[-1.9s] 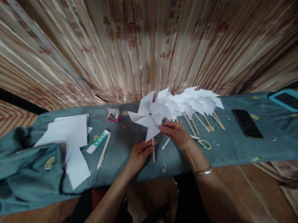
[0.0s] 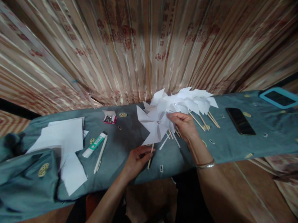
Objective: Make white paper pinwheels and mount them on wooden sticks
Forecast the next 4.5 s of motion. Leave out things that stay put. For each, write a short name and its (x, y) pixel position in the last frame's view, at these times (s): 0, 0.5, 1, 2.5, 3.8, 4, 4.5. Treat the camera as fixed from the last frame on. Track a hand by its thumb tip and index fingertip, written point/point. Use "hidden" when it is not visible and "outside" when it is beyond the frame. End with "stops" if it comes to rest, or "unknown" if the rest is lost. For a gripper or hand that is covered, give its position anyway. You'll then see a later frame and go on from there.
white paper pinwheel on a wooden stick: (158, 124) (153, 120) (146, 118) (153, 122) (149, 120) (148, 120) (146, 118)
left hand: (153, 154)/(156, 151) (150, 151)/(153, 148) (148, 148)/(151, 145) (151, 153)/(154, 149) (151, 150)/(153, 148) (150, 150)/(153, 147) (149, 149)/(151, 145)
right hand: (167, 116)/(168, 117) (169, 117)/(168, 120) (159, 124)/(159, 127) (167, 114)/(165, 115) (159, 123)/(159, 124) (158, 124)/(158, 125) (156, 132)/(154, 136)

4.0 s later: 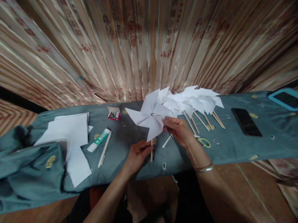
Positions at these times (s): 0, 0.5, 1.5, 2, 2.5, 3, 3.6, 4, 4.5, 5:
left hand: (154, 147)/(156, 144) (153, 146)/(155, 142) (155, 149)/(157, 145) (155, 148)/(156, 144) (155, 148)/(156, 146) (155, 147)/(156, 146) (154, 146)/(156, 143) (154, 145)/(155, 141) (157, 151)/(160, 149) (155, 149)/(157, 146)
right hand: (163, 121)/(162, 122) (161, 129)/(159, 133) (168, 117)/(167, 118) (166, 120)/(165, 120) (163, 121)/(163, 121) (160, 122)/(161, 123) (154, 126)/(155, 128) (166, 122)/(166, 128) (173, 111)/(172, 112) (168, 117)/(168, 118)

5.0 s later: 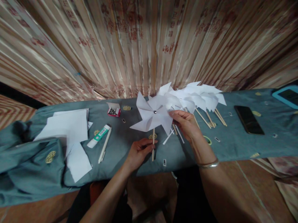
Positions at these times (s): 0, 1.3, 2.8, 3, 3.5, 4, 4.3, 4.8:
right hand: (169, 113)/(169, 115) (157, 122)/(158, 126) (171, 112)/(172, 114) (170, 114)/(171, 116) (166, 116)/(166, 119) (162, 119)/(162, 122) (159, 121)/(160, 124) (152, 127)/(151, 130)

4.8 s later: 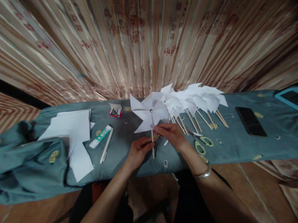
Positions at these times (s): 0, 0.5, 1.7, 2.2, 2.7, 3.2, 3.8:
white paper pinwheel on a wooden stick: (151, 113) (135, 108) (158, 105) stops
left hand: (155, 144)/(157, 141) (147, 136)/(148, 132) (156, 142)/(157, 137) (156, 143)/(157, 139) (154, 148)/(154, 156) (143, 158)/(143, 166) (136, 161)/(137, 169)
right hand: (154, 128)/(153, 131) (149, 136)/(150, 139) (166, 134)/(167, 137) (167, 132)/(170, 137) (157, 132)/(160, 137) (144, 139)/(146, 141) (141, 143)/(138, 139)

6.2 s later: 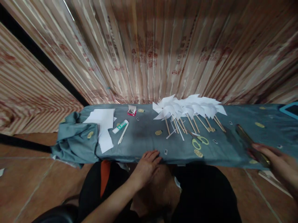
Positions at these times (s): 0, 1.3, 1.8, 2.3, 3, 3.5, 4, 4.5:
black smartphone: hidden (144, 119) (146, 116) (148, 115) (149, 116) (149, 117) (150, 117) (152, 118)
left hand: (158, 168)/(162, 159) (139, 118)/(146, 117) (141, 114)/(148, 118) (140, 116)/(150, 120) (141, 116)/(151, 122) (143, 117)/(152, 122) (143, 117)/(152, 120) (144, 118)/(154, 121)

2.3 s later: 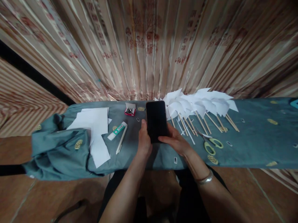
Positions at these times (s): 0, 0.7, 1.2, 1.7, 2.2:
right hand: (157, 139)/(156, 123) (161, 135)/(158, 124) (158, 139)/(158, 125) (159, 137)/(158, 126) (167, 129)/(162, 120)

